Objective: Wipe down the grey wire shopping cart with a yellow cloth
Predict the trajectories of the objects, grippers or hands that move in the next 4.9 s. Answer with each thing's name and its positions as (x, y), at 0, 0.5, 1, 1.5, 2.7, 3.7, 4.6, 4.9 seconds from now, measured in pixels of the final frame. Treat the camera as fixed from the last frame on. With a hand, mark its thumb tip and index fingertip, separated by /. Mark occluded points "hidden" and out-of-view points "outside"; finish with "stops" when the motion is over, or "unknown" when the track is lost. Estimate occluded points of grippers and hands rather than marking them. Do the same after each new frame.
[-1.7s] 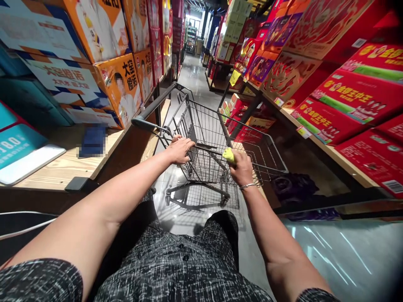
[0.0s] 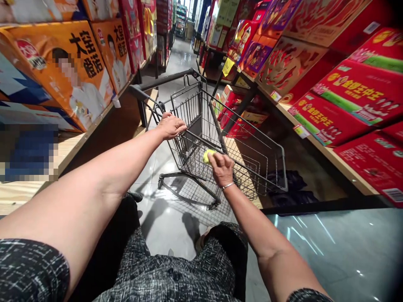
grey wire shopping cart: (208, 143) (209, 139) (206, 138) (203, 137) (188, 132) (183, 135) (173, 138) (173, 141)
yellow cloth: (209, 156) (215, 180) (227, 157) (235, 165) (202, 180) (187, 182) (150, 192) (182, 176)
left hand: (186, 126)/(182, 130) (199, 151)/(209, 138) (194, 149)/(202, 140) (200, 156)/(212, 145) (189, 162)/(205, 153) (168, 158)/(179, 150) (162, 166)/(165, 169) (162, 171)/(158, 174)
right hand: (214, 164)/(207, 155) (220, 183)/(214, 178) (233, 167)/(230, 154) (238, 173)/(238, 158) (203, 185)/(198, 178) (195, 189)/(184, 179) (161, 203)/(149, 195) (195, 183)/(184, 173)

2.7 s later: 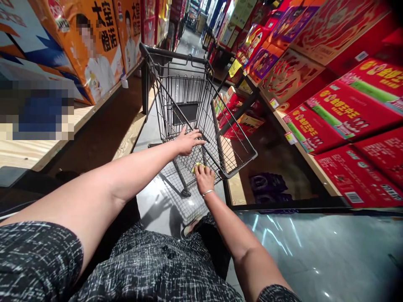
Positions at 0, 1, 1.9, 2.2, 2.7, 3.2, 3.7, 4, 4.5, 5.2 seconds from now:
grey wire shopping cart: (192, 122) (187, 124) (179, 125) (179, 127) (179, 124) (179, 124) (176, 121) (176, 122) (174, 122) (171, 119)
yellow cloth: (198, 169) (187, 165) (151, 171) (182, 161) (171, 162) (161, 182) (167, 165) (170, 176) (186, 165) (168, 166)
left hand: (189, 150)/(205, 144) (170, 143)/(181, 138) (165, 149)/(166, 153) (164, 153)/(159, 156) (161, 153)/(166, 152) (153, 150)/(156, 149) (148, 146)/(154, 143) (162, 166)/(166, 158) (155, 163)/(159, 155) (154, 162)/(166, 155)
right hand: (198, 173)/(194, 166) (193, 172)/(184, 162) (160, 182)/(150, 173) (193, 168)/(185, 158) (178, 172)/(170, 161) (158, 189)/(152, 187) (169, 176)/(161, 171) (170, 184)/(163, 181) (188, 172)/(181, 168) (173, 176)/(165, 167)

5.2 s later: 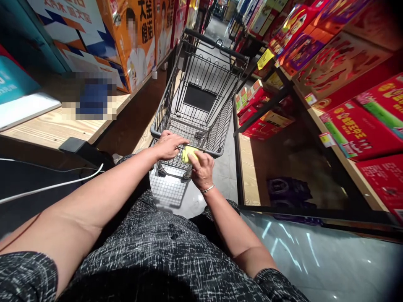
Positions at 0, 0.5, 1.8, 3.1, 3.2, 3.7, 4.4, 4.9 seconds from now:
grey wire shopping cart: (197, 109) (193, 110) (192, 105) (208, 114) (209, 114) (223, 122) (231, 124) (230, 123)
yellow cloth: (190, 154) (221, 144) (216, 142) (210, 139) (203, 144) (198, 155) (181, 165) (196, 142)
left hand: (178, 149)/(189, 144) (177, 146)/(184, 143) (189, 152)/(197, 149) (194, 148)/(199, 150) (192, 141)/(196, 152) (187, 132)/(188, 147) (182, 131)/(180, 142) (183, 139)/(192, 126)
right hand: (193, 165)/(186, 155) (226, 154)/(222, 138) (221, 149)/(215, 137) (211, 148)/(212, 135) (205, 153)/(206, 139) (197, 161)/(204, 150) (184, 170)/(178, 168) (196, 148)/(190, 145)

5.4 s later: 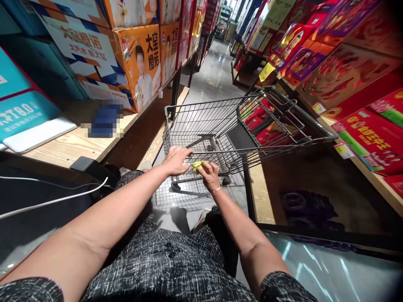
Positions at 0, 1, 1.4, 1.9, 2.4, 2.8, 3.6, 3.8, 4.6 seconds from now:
grey wire shopping cart: (230, 136) (220, 141) (222, 137) stops
yellow cloth: (199, 166) (255, 144) (190, 149) (180, 164) (191, 158) (189, 163) (193, 174) (205, 164) (210, 137)
left hand: (189, 164)/(193, 154) (171, 146)/(178, 139) (181, 136)/(187, 143) (176, 130)/(183, 140) (195, 136)/(193, 144) (194, 136)/(192, 144) (189, 133)/(185, 140) (185, 131)/(183, 137) (190, 143)/(193, 136)
right hand: (203, 172)/(198, 169) (255, 157)/(257, 141) (191, 159)/(183, 153) (182, 171)/(176, 170) (188, 166)/(182, 162) (192, 170)/(186, 167) (195, 176)/(191, 176) (211, 171)/(204, 166) (217, 148)/(210, 136)

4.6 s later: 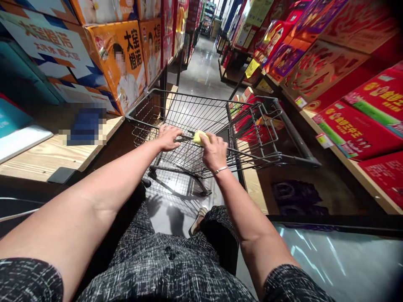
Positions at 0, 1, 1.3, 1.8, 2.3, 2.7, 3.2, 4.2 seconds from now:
yellow cloth: (200, 137) (193, 170) (247, 160) (209, 171) (227, 168) (294, 151) (298, 152) (249, 146)
left hand: (180, 144)/(183, 136) (208, 143)/(206, 144) (207, 142)/(205, 143) (207, 143)/(206, 144) (205, 147)/(204, 142) (207, 149)/(206, 144) (211, 149)/(210, 144) (239, 181)/(247, 150)
right hand: (207, 147)/(199, 135) (195, 177)/(190, 174) (249, 167)/(245, 161) (212, 177)/(208, 174) (234, 174)/(226, 170) (298, 162)/(299, 146) (299, 159)/(303, 147) (251, 152)/(250, 140)

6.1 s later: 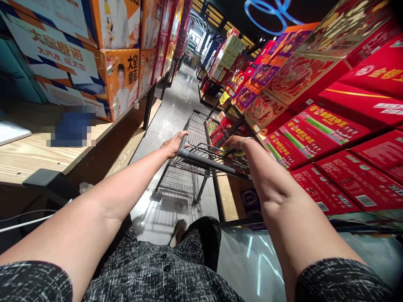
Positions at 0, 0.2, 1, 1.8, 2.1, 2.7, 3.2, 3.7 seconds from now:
grey wire shopping cart: (200, 151) (198, 151) (197, 155) (207, 154) (205, 154) (199, 154) (195, 149) (192, 149)
yellow cloth: (232, 151) (225, 150) (180, 144) (206, 158) (207, 158) (247, 181) (212, 154) (202, 159)
left hand: (188, 146)/(189, 136) (184, 144)/(185, 134) (179, 142)/(180, 130) (189, 125)/(195, 113) (208, 150)/(203, 134) (189, 135)/(185, 134) (214, 183)/(201, 175) (204, 179)/(194, 179)

